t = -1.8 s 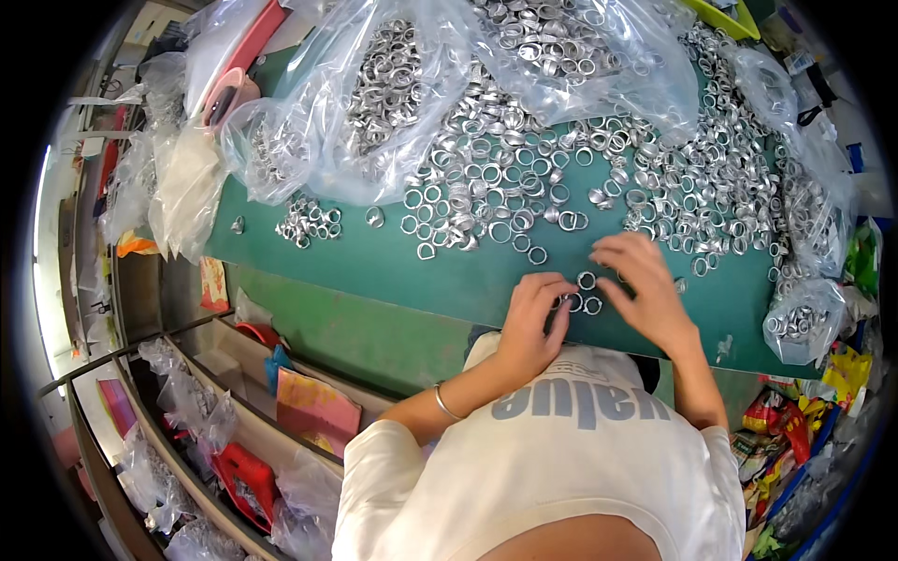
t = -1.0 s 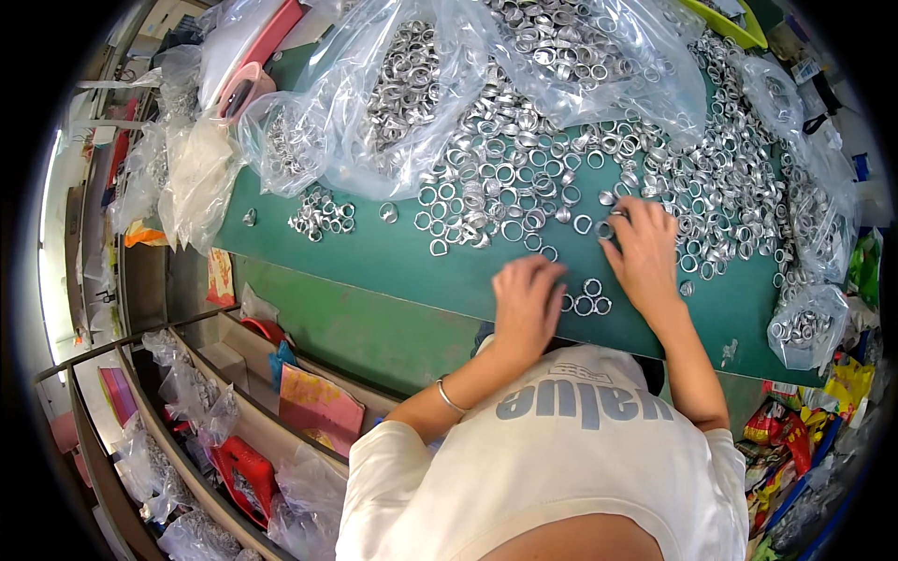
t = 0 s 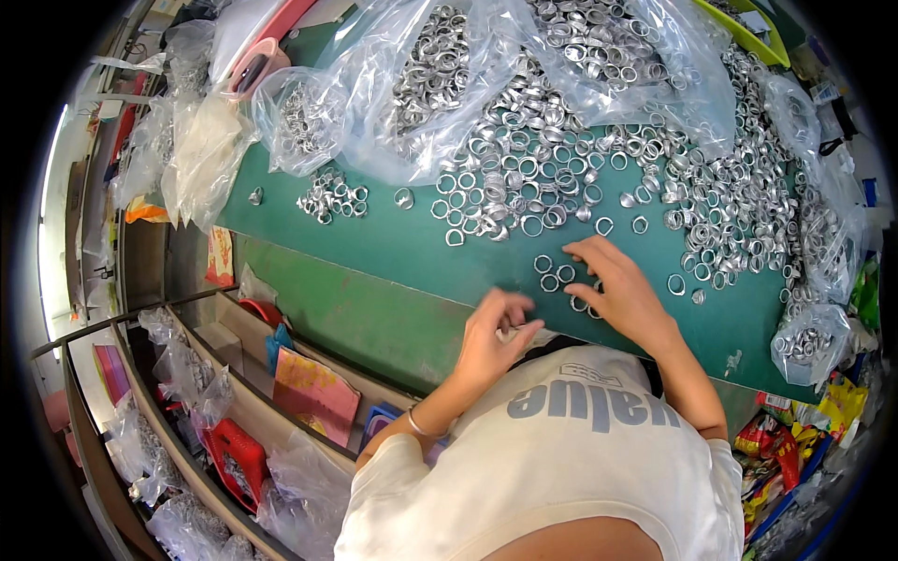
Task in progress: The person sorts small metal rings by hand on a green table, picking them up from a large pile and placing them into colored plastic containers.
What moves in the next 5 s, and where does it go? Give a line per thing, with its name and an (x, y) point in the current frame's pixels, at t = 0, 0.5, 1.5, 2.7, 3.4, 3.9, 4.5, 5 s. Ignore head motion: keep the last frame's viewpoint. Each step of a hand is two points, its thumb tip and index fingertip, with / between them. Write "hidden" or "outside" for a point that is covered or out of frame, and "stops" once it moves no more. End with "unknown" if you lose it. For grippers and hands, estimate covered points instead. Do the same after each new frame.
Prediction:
silver signet ring: (697, 296) (697, 296) hidden (698, 300) (676, 308) (673, 296) (663, 286) (653, 275)
silver signet ring: (582, 213) (582, 213) (582, 213) (625, 232) (642, 281) (645, 284) (614, 248) (612, 244)
left hand: (536, 327)/(524, 306) (511, 311)/(540, 317) (584, 276)/(595, 259) (620, 230)/(622, 225) (635, 275)/(643, 269) (643, 278)/(654, 271) (615, 253)/(614, 234) (526, 233)/(522, 227)
right hand: (572, 292)/(569, 253) (522, 354)/(498, 334) (646, 268)/(653, 239) (698, 310)/(701, 303) (674, 312)/(675, 301) (671, 298)/(676, 283) (662, 287)/(663, 275) (654, 278)/(653, 262)

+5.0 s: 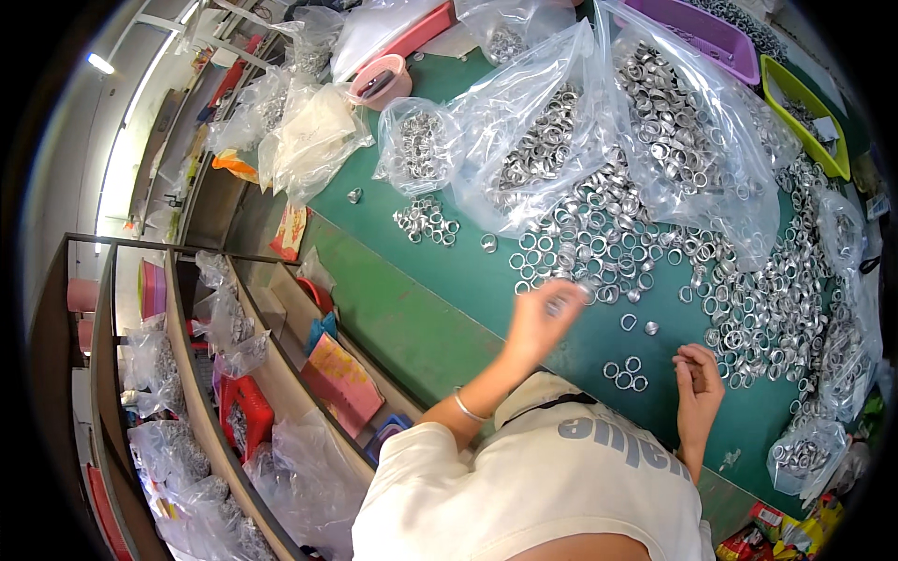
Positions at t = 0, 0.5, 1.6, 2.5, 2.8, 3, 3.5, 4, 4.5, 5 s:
silver signet ring: (651, 327) (651, 327) (672, 353) (664, 349) (664, 347) (666, 346) (662, 329) (663, 331) (659, 335) hidden
left hand: (582, 300)/(580, 295) (452, 244)/(436, 230) (667, 347)/(670, 341) (660, 345)/(666, 337) (659, 342)/(663, 335) (660, 340)/(664, 333) (655, 325)/(659, 317) (660, 326)/(664, 316) (655, 329)/(667, 316) (650, 336)/(659, 327)
right hand: (679, 365)/(682, 351) (710, 374)/(712, 367) (702, 368)/(716, 360) (692, 349)/(700, 325) (742, 366)/(757, 351) (738, 348)/(756, 331) (685, 339)/(690, 333) (698, 303)/(704, 299) (672, 353)/(685, 331) (665, 359)/(676, 337)

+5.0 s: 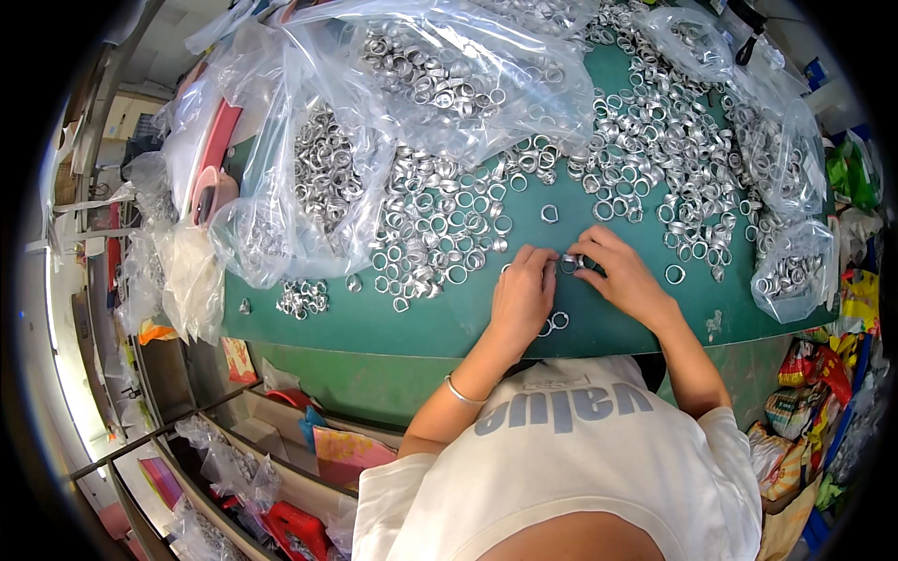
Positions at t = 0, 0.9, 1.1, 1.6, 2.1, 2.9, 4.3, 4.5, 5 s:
small bunch of silver rings: hidden hidden hidden (511, 312) (515, 315) (372, 307) hidden hidden hidden
pair of silver rings: (571, 262) (570, 257) (567, 251) (588, 244) (590, 243) (595, 247) (598, 256) (592, 255) (593, 261)
left hand: (549, 267)/(553, 254) (554, 250)/(555, 240) (540, 248)/(542, 236) (499, 276)/(543, 274) (508, 299)/(522, 275) (358, 303)/(355, 289) (550, 335)/(541, 288) (574, 335)/(574, 297) (559, 318)/(554, 307)
right hand: (579, 277)/(575, 252) (587, 263)/(578, 247) (586, 263)/(575, 233) (591, 257)/(592, 243) (598, 255)/(598, 243) (600, 254)/(597, 245) (599, 275)/(598, 252) (595, 273)/(593, 250) (591, 272)/(593, 260)

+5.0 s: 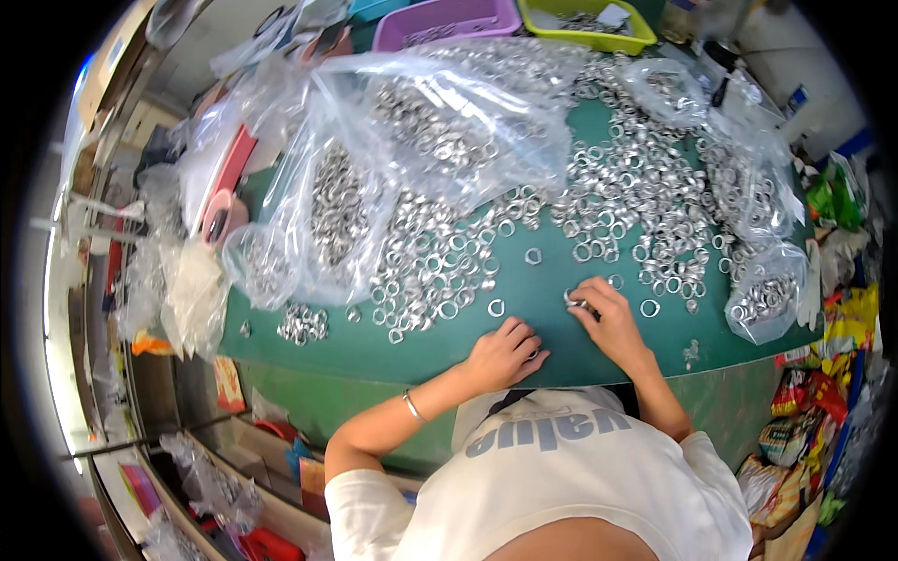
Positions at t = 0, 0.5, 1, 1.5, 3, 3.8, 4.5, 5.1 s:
cluster of four silver rings: (525, 351) (515, 325) (721, 221) hidden hidden hidden hidden hidden
pair of silver rings: (574, 300) (573, 291) (590, 288) (607, 284) (558, 322) (652, 142) hidden hidden
left hand: (542, 353)/(537, 343) (507, 284)/(518, 300) (714, 190)/(724, 198) (709, 191)/(711, 173) (563, 303)/(572, 294) (647, 112)/(653, 112) (607, 271)/(611, 233) (539, 300)/(544, 270)
right hand: (572, 310)/(574, 299) (569, 305)/(571, 292) (549, 302)/(547, 285) (611, 282)/(600, 279) (576, 274)/(594, 233) (578, 271)/(589, 238) (613, 248)/(628, 212) (616, 292)/(623, 254)

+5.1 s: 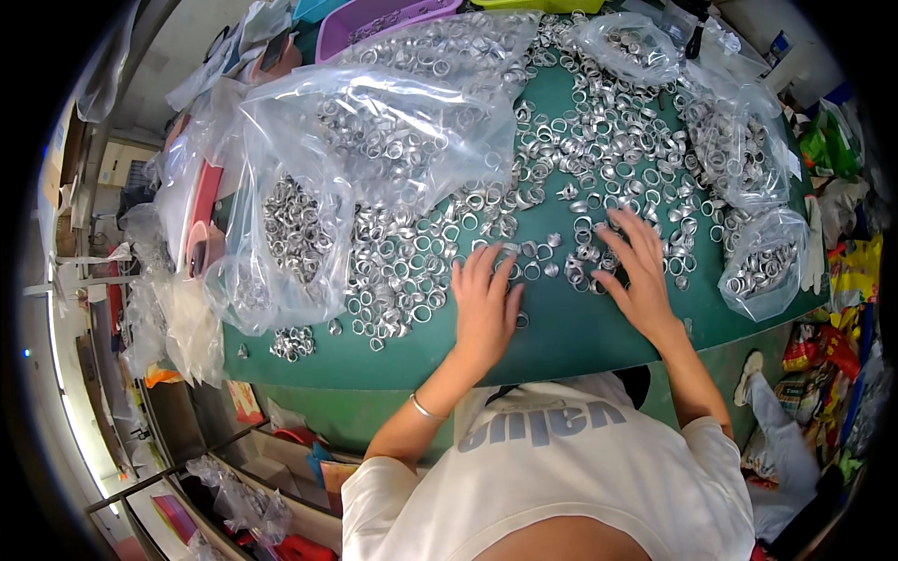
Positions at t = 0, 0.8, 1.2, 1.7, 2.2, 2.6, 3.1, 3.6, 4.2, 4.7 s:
flat-faced silver ring: hidden (570, 278) (570, 278) (560, 303) (549, 327) (525, 357) (485, 346) (479, 349) (619, 224) hidden
left hand: (515, 290)/(515, 259) (534, 266)/(534, 241) (546, 292)/(553, 264) (575, 321)/(580, 299) (550, 354)/(562, 332) (525, 363)/(530, 339) (485, 346)/(487, 333) (480, 345)/(482, 330) (610, 223)/(620, 211) (574, 213)/(582, 180)
right hand: (597, 273)/(600, 233) (579, 254)/(583, 250) (574, 293)/(578, 276) (598, 253)/(605, 246) (554, 273)/(550, 252) (547, 291)/(541, 270) (547, 292)/(546, 285) (547, 305)/(537, 290) (583, 299)/(584, 290) (629, 275)/(638, 252)

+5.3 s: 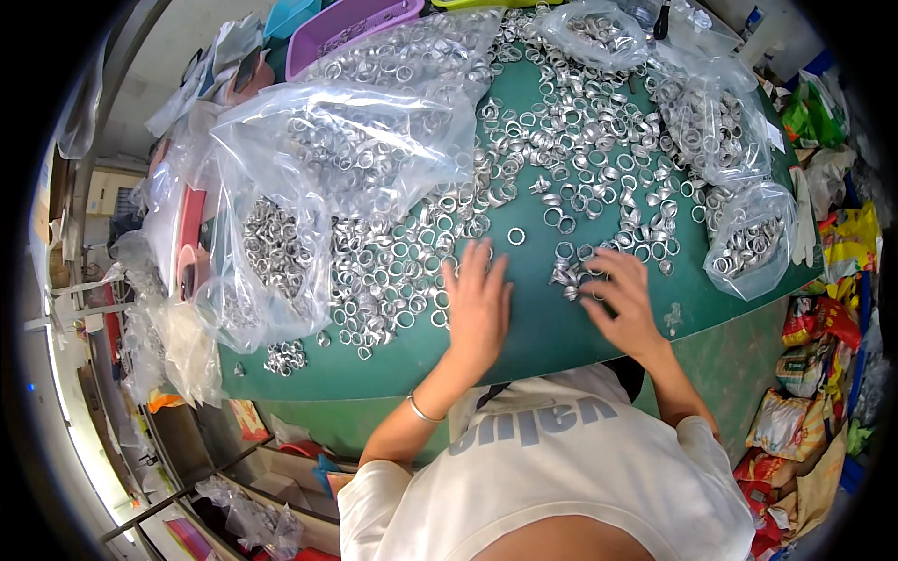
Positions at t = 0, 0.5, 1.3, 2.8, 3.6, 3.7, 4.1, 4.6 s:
chunky silver ring: hidden hidden (524, 275) (524, 275) (558, 310) (554, 312) (557, 307) (563, 310)
left hand: (501, 287)/(503, 255) (548, 311)/(549, 287) (509, 309)/(519, 286) (445, 292)/(447, 272) (554, 318)/(560, 294) (553, 316)/(560, 294) (548, 305)/(557, 295) (551, 308)/(561, 300)
right hand: (589, 298)/(587, 282) (588, 249)/(592, 236) (580, 295)/(576, 271) (571, 271)/(569, 257) (562, 319)/(561, 308) (580, 316)/(578, 305) (627, 283)/(630, 271) (643, 261)/(658, 233)

